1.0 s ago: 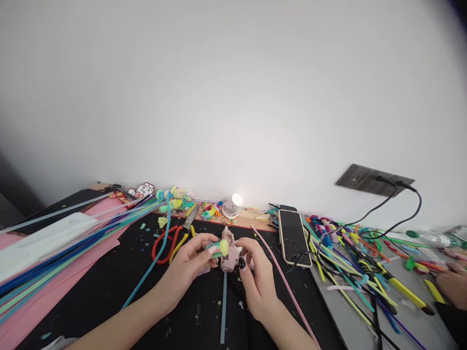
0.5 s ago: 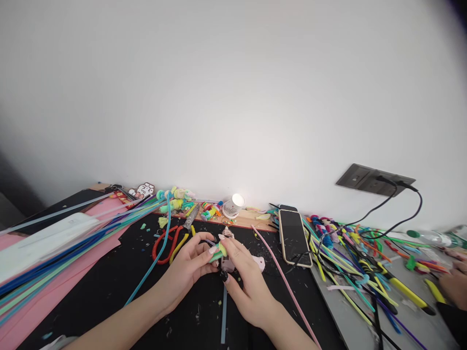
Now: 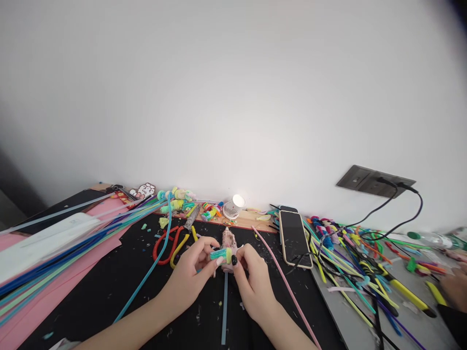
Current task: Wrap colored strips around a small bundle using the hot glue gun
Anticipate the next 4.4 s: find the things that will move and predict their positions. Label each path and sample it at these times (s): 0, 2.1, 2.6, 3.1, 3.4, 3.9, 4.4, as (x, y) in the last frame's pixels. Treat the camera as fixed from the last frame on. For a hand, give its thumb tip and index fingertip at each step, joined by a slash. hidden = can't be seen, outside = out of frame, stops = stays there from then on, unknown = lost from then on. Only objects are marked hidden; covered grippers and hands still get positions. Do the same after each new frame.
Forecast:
right hand: (237, 259)/(237, 268) (231, 261)/(229, 271) (232, 262)/(231, 271) (232, 263)/(230, 271) (232, 262)/(227, 269) (240, 255)/(233, 255) (246, 252)/(248, 266)

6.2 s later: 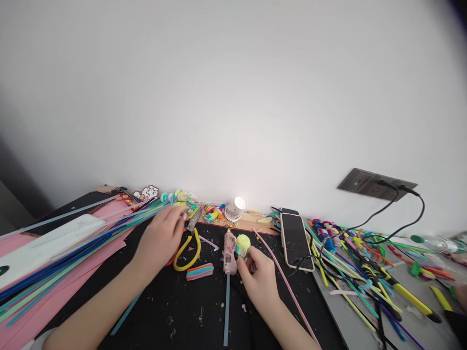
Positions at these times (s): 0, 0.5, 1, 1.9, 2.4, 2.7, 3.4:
left hand: (182, 218)/(190, 211) (146, 211)/(147, 210) (143, 213)/(144, 214) (142, 213)/(144, 214) (142, 208)/(143, 205) (145, 206)/(148, 203) (157, 205)/(160, 204)

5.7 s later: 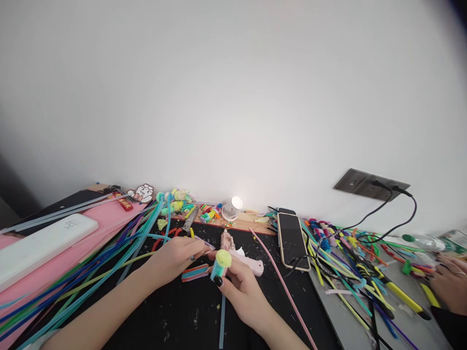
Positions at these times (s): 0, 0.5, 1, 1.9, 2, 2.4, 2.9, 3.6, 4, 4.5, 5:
small teal and yellow pipe cleaner bundle: (221, 265) (236, 251) (242, 248) (254, 241) (255, 241) (240, 248) (221, 257) (204, 235) (201, 231) (206, 235) (204, 236)
yellow-green pipe cleaner: (150, 255) (149, 257) (174, 249) (198, 235) (174, 247) (175, 251) (174, 279) stops
left hand: (194, 249)/(192, 263) (181, 246)/(192, 251) (197, 236)/(200, 236) (195, 235)/(200, 240) (190, 228)/(195, 229) (188, 224)/(186, 220) (221, 263)/(225, 246) (206, 231)/(202, 224) (203, 229)/(198, 225) (209, 236)/(205, 229) (205, 239)/(205, 231)
right hand: (215, 280)/(205, 267) (228, 262)/(221, 247) unknown

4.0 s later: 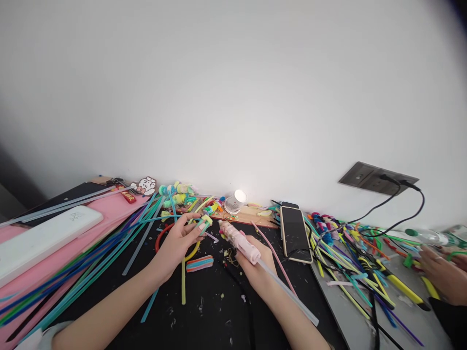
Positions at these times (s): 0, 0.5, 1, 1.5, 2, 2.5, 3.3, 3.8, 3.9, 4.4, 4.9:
left hand: (207, 222)/(202, 218) (213, 228)/(209, 222) (209, 232)/(209, 224) (210, 232)/(210, 226) (209, 232)/(211, 231) (209, 232)/(210, 234) (207, 231)/(207, 234) (206, 231)/(207, 233) (206, 231)/(206, 233) (206, 228)/(205, 228) (206, 225)/(203, 225)
right hand: (239, 251)/(235, 247) (234, 255)/(231, 251) (234, 255)/(230, 251) (233, 255)/(230, 253) (233, 256)/(231, 255) (234, 256)/(231, 256) (234, 257)/(234, 259) (234, 256)/(235, 259) (234, 256)/(237, 260) stops

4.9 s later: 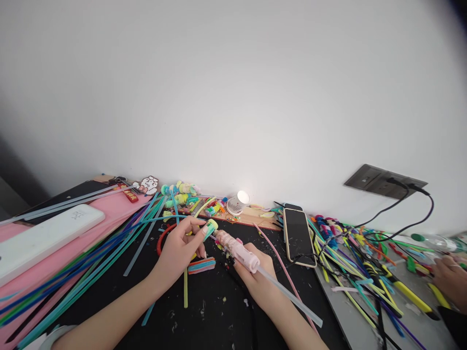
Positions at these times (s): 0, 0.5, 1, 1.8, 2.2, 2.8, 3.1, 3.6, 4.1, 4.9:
small teal and yellow pipe cleaner bundle: (209, 229) (208, 227) (201, 220) (201, 220) (202, 220) (199, 217) (202, 220) (211, 224) (226, 257) (218, 236)
yellow-green pipe cleaner: (185, 271) (185, 271) (185, 271) (191, 270) (189, 269) (209, 251) (220, 247) (212, 281) (212, 297) (235, 295)
left hand: (209, 228)/(206, 227) (205, 224)/(203, 223) (198, 219)/(196, 218) (199, 220)/(197, 218) (201, 221)/(199, 218) (198, 218)/(196, 213) (199, 218)/(197, 213) (206, 224)/(205, 218) (223, 250)/(223, 249) (213, 232)/(212, 228)
right hand: (238, 259)/(242, 267) (240, 256)/(240, 258) (247, 258)/(246, 239) (203, 297)/(204, 294) (197, 315)/(191, 297) (233, 263)/(222, 261) (240, 257)/(233, 254) (242, 258)/(229, 250) (231, 261)/(218, 250) (224, 269)/(230, 264)

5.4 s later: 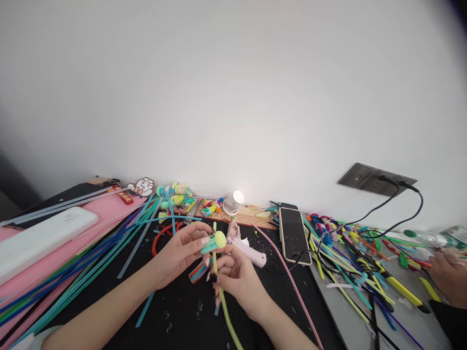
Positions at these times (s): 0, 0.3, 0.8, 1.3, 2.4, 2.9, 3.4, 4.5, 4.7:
small teal and yellow pipe cleaner bundle: (215, 243) (204, 225) (208, 231) (212, 235) (216, 240) (217, 242) (218, 244) (219, 247) (221, 247)
yellow-green pipe cleaner: (223, 301) (247, 305) (251, 311) (254, 315) (255, 318) stops
left hand: (208, 237)/(210, 233) (202, 224)/(201, 221) (204, 232)/(206, 229) (206, 236)/(210, 236) (206, 245)/(214, 248) (207, 247)/(214, 252) (209, 246)/(215, 251) (210, 248)/(216, 253) (211, 249)/(219, 253)
right hand: (211, 277)/(217, 256) (232, 245)/(222, 253) (227, 250)/(220, 266) (225, 254)/(223, 278) (224, 253)/(226, 279) (225, 253)/(227, 282) (224, 254)/(229, 284) (225, 253)/(223, 234) (226, 252)/(221, 236)

